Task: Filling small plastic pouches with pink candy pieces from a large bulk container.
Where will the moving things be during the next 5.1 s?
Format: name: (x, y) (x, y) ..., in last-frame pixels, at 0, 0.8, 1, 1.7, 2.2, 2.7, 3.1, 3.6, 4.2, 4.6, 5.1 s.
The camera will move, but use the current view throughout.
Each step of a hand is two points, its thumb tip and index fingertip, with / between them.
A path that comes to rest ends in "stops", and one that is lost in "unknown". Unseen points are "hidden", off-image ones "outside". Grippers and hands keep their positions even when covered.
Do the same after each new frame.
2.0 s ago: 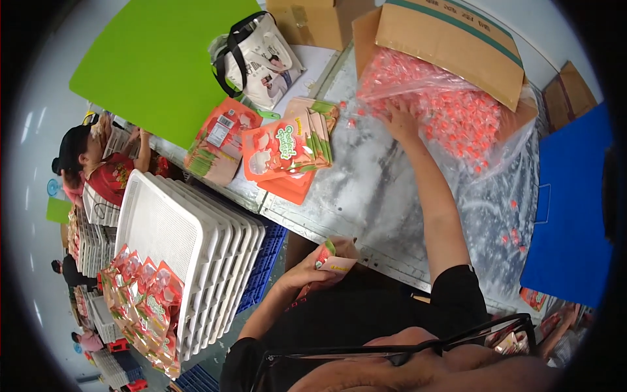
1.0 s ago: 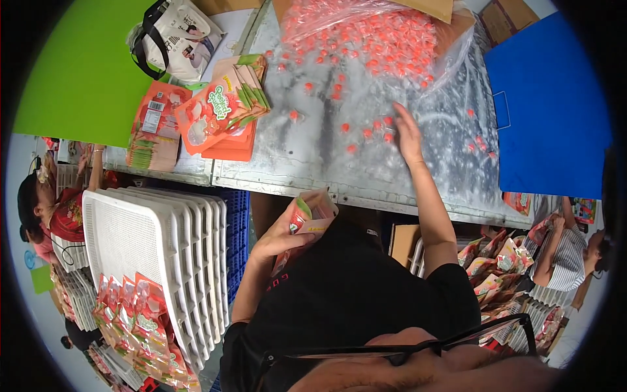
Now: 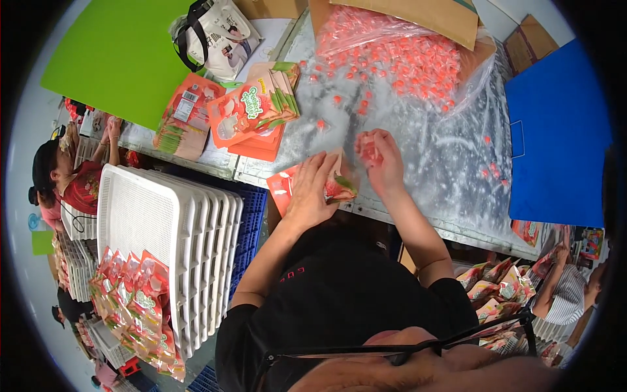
red Peeled Fudge pouch: (312, 183) (308, 174) (300, 177) (294, 185) (295, 184) (302, 179) (309, 176) (330, 168) (312, 175) (314, 179) (307, 181)
handful of pink wrapped candies: (355, 104) (358, 107) (360, 108) (335, 128) (335, 140) (350, 134) (333, 155) hidden hidden hidden hidden
handful of pink wrapped candies: hidden hidden hidden hidden hidden hidden hidden hidden (392, 109) (373, 141) (373, 141)
left hand: (336, 198)/(334, 155) (327, 191)/(303, 150) (316, 192)/(287, 156) (307, 197)/(279, 161) (304, 194)/(277, 159) (314, 191)/(294, 153) (333, 186)/(318, 146) (347, 182)/(331, 141) (323, 191)/(302, 153) (326, 193)/(304, 159) (321, 191)/(296, 160)
right hand: (374, 137)/(369, 135) (361, 95)/(360, 84) (362, 88)/(362, 78) (325, 127)/(320, 114) (333, 132)/(328, 112) (338, 134)/(340, 133) (327, 144)/(330, 150) (358, 125)/(340, 130) (379, 116)/(383, 99) (412, 122)/(412, 109) (387, 121)/(385, 104)

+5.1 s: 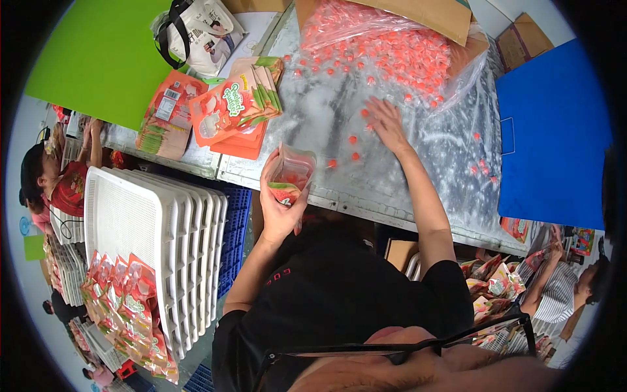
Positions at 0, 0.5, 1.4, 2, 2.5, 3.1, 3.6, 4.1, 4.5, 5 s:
red Peeled Fudge pouch: (289, 181) (282, 181) (323, 162) (336, 154) (325, 156) (329, 165) (325, 161) (329, 168) (326, 172) (328, 175)
handful of pink wrapped candies: (357, 139) (340, 153) (380, 129) hidden hidden hidden hidden hidden hidden hidden
left hand: (303, 192)/(278, 160) (297, 192)/(269, 161) (334, 177)/(316, 141) (350, 165)/(330, 130) (352, 174)/(319, 138) (335, 182)/(336, 146) (330, 159)/(329, 151) (318, 155)/(318, 146) (317, 151)/(319, 143) (310, 151)/(315, 146)
right hand: (372, 117)/(371, 100) (331, 164)/(327, 141) (392, 110)/(382, 106) (370, 118)/(354, 122) (336, 175)/(334, 166) (351, 179)/(353, 178) (347, 166)/(346, 161) (349, 143)/(348, 142) (340, 150)/(338, 147) (342, 150)/(338, 151)

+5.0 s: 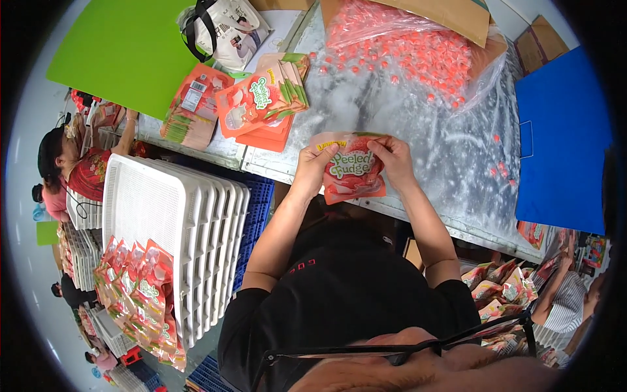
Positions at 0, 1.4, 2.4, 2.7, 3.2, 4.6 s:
red Peeled Fudge pouch: (353, 168) (345, 174) (114, 252) (111, 245) stops
red Peeled Fudge pouch: (251, 100) (251, 100) (251, 100) (251, 100) (253, 103) (348, 182)
left hand: (336, 145)/(341, 140) (331, 150)/(335, 144) (113, 254)/(106, 264) (145, 149)/(136, 147) (288, 87)/(276, 92) (348, 211)/(363, 153)
right hand: (367, 146)/(363, 147) (349, 147)/(349, 140) (370, 131)/(363, 131) (368, 140)/(364, 140) (365, 150)/(361, 148) (345, 201)/(344, 196)

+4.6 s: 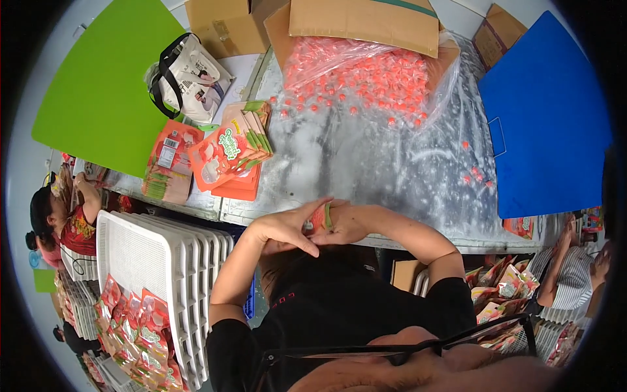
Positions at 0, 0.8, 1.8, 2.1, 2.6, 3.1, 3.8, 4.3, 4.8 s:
red Peeled Fudge pouch: (317, 221) (294, 232) (294, 241) (293, 241) (286, 228) (291, 212) (302, 207) (303, 211) (296, 218)
handful of pink wrapped candies: hidden (363, 122) (364, 157) (363, 161) (345, 171) (326, 193) hidden hidden hidden
handful of pink wrapped candies: hidden hidden hidden hidden hidden hidden (393, 127) (369, 151) (365, 169)
left hand: (319, 249)/(328, 192) (297, 243)/(296, 209) (298, 255)/(303, 212) (297, 255)/(303, 212) (295, 242)/(291, 199) (313, 222)/(306, 185) (313, 219)/(292, 183) (314, 220)/(292, 183) (307, 228)/(285, 192)
right hand: (314, 242)/(315, 235) (347, 136)/(350, 118) (379, 156)/(378, 143) (359, 172)/(359, 158) (337, 181)/(336, 164) (320, 205)/(325, 192) (369, 134)/(382, 114) (370, 144)/(368, 135) (367, 114)/(370, 103)

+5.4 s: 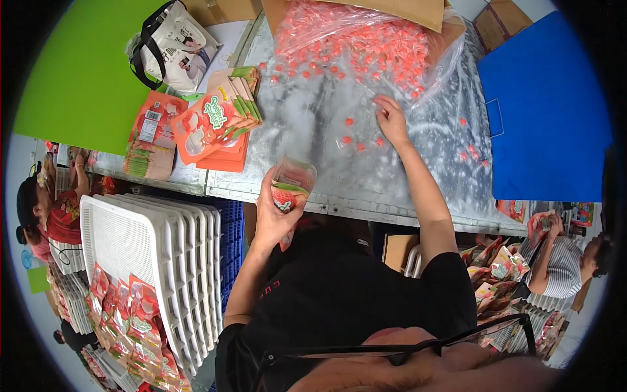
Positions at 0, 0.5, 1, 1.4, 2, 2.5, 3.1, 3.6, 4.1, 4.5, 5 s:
red Peeled Fudge pouch: (289, 193) (292, 190) (291, 193) (291, 194) (290, 186) (284, 183) (284, 175) (274, 179) (272, 184) (263, 189) (251, 188)
handful of pink wrapped candies: (359, 138) (359, 138) (359, 138) (359, 138) (339, 138) (332, 145) hidden hidden hidden hidden hidden
handful of pink wrapped candies: hidden hidden hidden hidden hidden hidden hidden (324, 72) (331, 119) (328, 125) (298, 154)
left hand: (301, 204)/(277, 165) (304, 202)/(281, 163) (304, 205)/(283, 165) (302, 205)/(280, 166) (301, 198)/(277, 160) (296, 193)/(274, 156) (313, 182)/(288, 144) (290, 185)/(257, 154) (287, 191)/(258, 162) (279, 195)/(248, 170) (268, 193)/(236, 171)
right hand: (379, 112)/(375, 101) (381, 142)/(380, 120) (392, 137)/(389, 117) (382, 144)/(380, 121) (340, 147)/(335, 133) (328, 148)/(326, 137) (292, 159)/(293, 144) (312, 75)/(316, 60) (351, 106)/(346, 95) (324, 137)/(329, 105) (294, 175)/(287, 147)

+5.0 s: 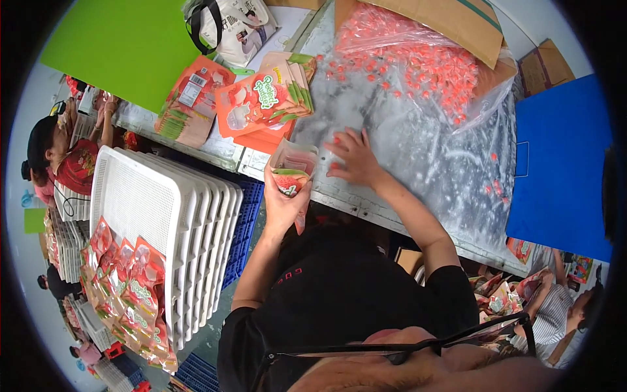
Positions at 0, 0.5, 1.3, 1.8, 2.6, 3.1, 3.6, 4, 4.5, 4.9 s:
red Peeled Fudge pouch: (292, 175) (316, 170) (341, 153) (337, 175) (342, 175) (345, 186) (343, 181) (336, 182) (324, 179) (149, 189)
handful of pink wrapped candies: (339, 153) (368, 141) hidden hidden hidden hidden hidden hidden hidden hidden
left hand: (308, 184)/(281, 155) (330, 185)/(312, 146) (359, 171)/(312, 134) (350, 190)/(348, 149) (330, 159)/(338, 154) (324, 159)/(331, 156) (332, 162)/(306, 142) (358, 186)/(342, 156) (304, 152)/(315, 151) (124, 209)/(135, 206)
right hand: (331, 172)/(331, 143) (361, 127)/(361, 127) (369, 168)/(365, 158) (359, 189)/(350, 180) (364, 155)/(363, 152) (362, 154)/(359, 152) (354, 154)/(351, 149) (347, 154)/(343, 151) (340, 144)/(339, 142) (319, 130)/(307, 126)

